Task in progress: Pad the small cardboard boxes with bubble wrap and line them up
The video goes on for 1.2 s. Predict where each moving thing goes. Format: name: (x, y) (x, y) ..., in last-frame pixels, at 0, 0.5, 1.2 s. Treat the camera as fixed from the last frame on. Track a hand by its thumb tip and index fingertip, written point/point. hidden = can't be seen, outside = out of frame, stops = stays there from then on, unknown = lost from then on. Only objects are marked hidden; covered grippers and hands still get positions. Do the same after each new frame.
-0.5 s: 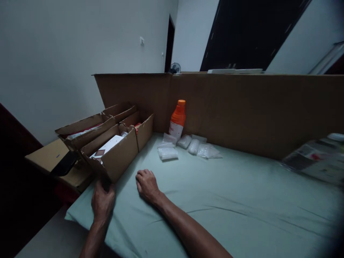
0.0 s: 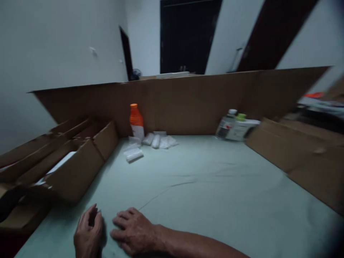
left hand: (99, 211)/(96, 205) (162, 212)/(163, 205) (168, 209)/(168, 202)
right hand: (117, 245)/(117, 235) (176, 203)/(172, 202) (199, 206)/(186, 202)

